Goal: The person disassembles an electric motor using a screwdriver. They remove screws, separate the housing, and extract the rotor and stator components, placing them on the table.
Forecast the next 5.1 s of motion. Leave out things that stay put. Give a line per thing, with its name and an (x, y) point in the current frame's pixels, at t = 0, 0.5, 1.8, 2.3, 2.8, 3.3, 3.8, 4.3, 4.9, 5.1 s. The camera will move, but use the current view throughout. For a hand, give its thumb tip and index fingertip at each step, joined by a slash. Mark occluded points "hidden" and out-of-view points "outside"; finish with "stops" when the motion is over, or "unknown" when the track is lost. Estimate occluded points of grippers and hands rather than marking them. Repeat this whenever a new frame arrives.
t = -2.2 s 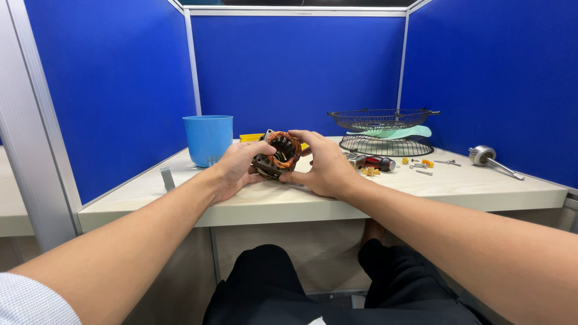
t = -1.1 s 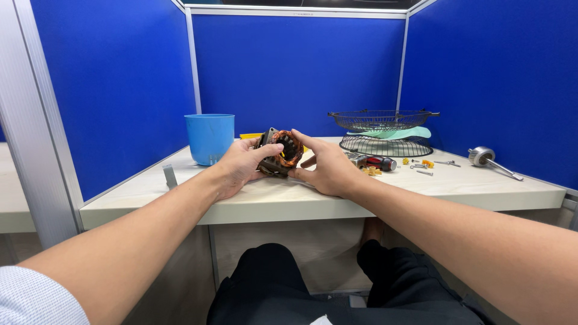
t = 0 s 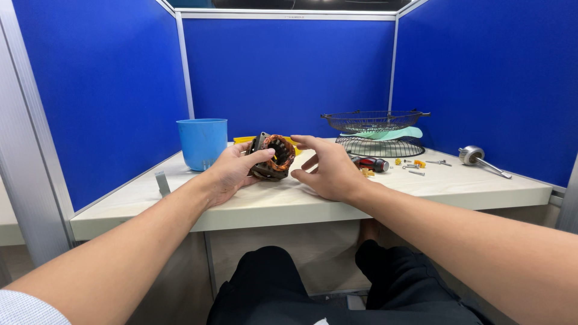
silver rotor with shaft: (473, 156) hidden (463, 142) (355, 124) (311, 143) (288, 152) (275, 154) (275, 155) stops
left hand: (271, 150)/(271, 146) (272, 150)/(270, 147) (272, 150)/(272, 149) (275, 151)/(272, 145) (270, 150)/(262, 146) (259, 147)/(264, 148) (265, 153)/(261, 144) (272, 156)/(255, 142) (277, 163)/(250, 139) (277, 163)/(250, 140)
right hand: (295, 175)/(292, 137) (432, 144)/(439, 134) (471, 154)/(475, 156) (371, 135)/(364, 143) (329, 151)/(325, 158) (305, 153)/(310, 157) (290, 153)/(297, 156) (286, 154)/(292, 157) (290, 156)/(294, 162) (289, 156)/(295, 162)

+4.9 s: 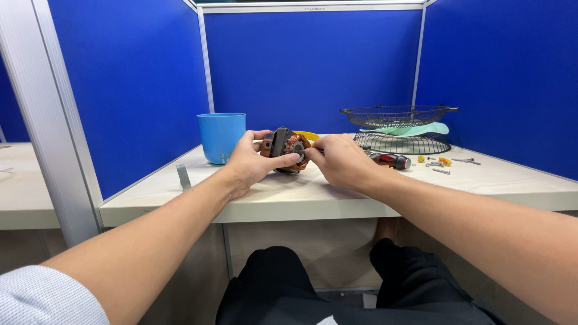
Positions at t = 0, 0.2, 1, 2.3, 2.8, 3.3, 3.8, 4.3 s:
left hand: (296, 158)/(268, 135) (296, 159)/(268, 135) (296, 159)/(279, 142) stops
right hand: (309, 152)/(313, 158) (308, 152)/(314, 158) (309, 153)/(313, 158) (307, 158)/(307, 168) (306, 158)/(307, 169) (304, 157)/(311, 169) (311, 156)/(316, 159) (306, 153)/(311, 161)

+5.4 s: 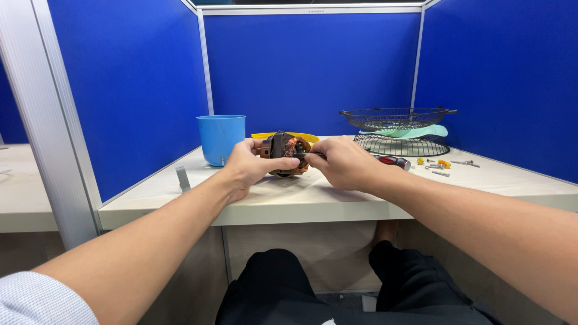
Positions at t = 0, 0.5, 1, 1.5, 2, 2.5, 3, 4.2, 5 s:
small yellowish plastic finned washer: (386, 171) (386, 171) (386, 171) (386, 171) (386, 171) (386, 171) (381, 175) (334, 153) (326, 156)
left hand: (294, 163)/(272, 146) (294, 168)/(266, 146) (295, 171)/(264, 145) (301, 175)/(269, 139) (300, 177)/(279, 131) (294, 169)/(272, 136) (294, 169)/(272, 136) (297, 169)/(274, 136) (302, 171)/(281, 137)
right hand: (306, 157)/(315, 162) (308, 150)/(316, 166) (309, 160)/(311, 156) (314, 164)/(320, 169) (320, 175)/(320, 167) (381, 167)/(382, 159) (380, 173)/(387, 166) (337, 157)/(336, 153) (327, 161)/(327, 154)

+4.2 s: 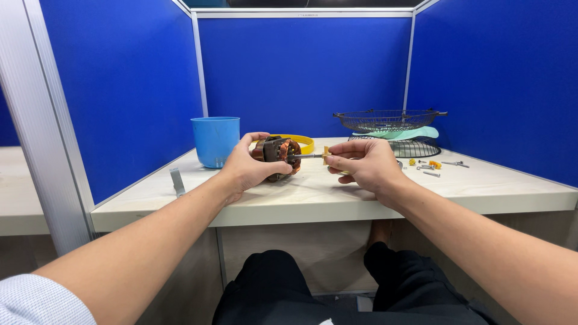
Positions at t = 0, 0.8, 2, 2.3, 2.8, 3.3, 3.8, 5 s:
silver rotor with shaft: (294, 157) (299, 159) (307, 161) (307, 162) (307, 161) hidden hidden (292, 154)
small yellowish plastic finned washer: (326, 155) (318, 158) (302, 162) (300, 162) (301, 160) hidden hidden (285, 156)
left hand: (289, 171)/(268, 138) (295, 173)/(274, 139) (295, 175)/(279, 139) stops
right hand: (329, 158)/(329, 155) (320, 163)/(320, 156) (306, 167)/(306, 158) (307, 168)/(304, 160) (308, 165)/(306, 155) (303, 164)/(302, 154) (301, 165)/(300, 153) (342, 165)/(348, 151)

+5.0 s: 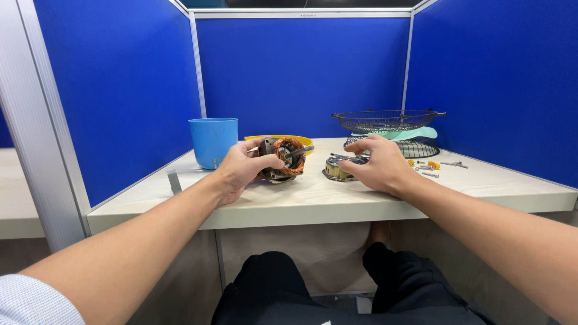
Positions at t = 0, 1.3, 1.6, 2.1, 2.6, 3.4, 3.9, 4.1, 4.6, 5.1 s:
small yellowish plastic finned washer: (285, 156) (279, 146) (279, 145) hidden hidden hidden hidden hidden hidden hidden
brass-coloured motor end cover: (343, 168) (343, 172) (355, 150) (353, 143) (331, 152) (312, 155) (308, 157) (307, 156) (307, 157) (301, 160)
left hand: (281, 165)/(277, 143) (277, 157)/(266, 143) (278, 156)/(265, 143) (281, 159)/(264, 142) (285, 164)/(260, 139) (288, 166)/(263, 138) stops
right hand: (343, 165)/(348, 151) (339, 181)/(336, 151) (346, 145)/(353, 137) (371, 129)/(335, 137) (345, 129)/(322, 149) (311, 140)/(320, 149) (304, 152)/(313, 147) (304, 161)/(309, 151) (303, 165)/(308, 148) (297, 170)/(306, 142)

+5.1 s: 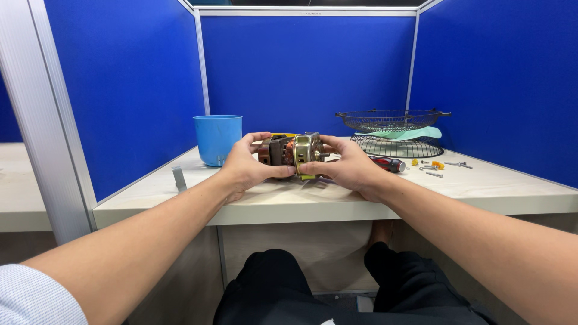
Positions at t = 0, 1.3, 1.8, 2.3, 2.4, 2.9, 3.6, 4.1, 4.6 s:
motor stator with copper windings: (279, 156) (286, 161) (289, 161) stops
left hand: (292, 172)/(269, 137) (287, 146)/(290, 146) (289, 146)/(293, 148) (293, 140)/(296, 150) (293, 140)/(296, 149) stops

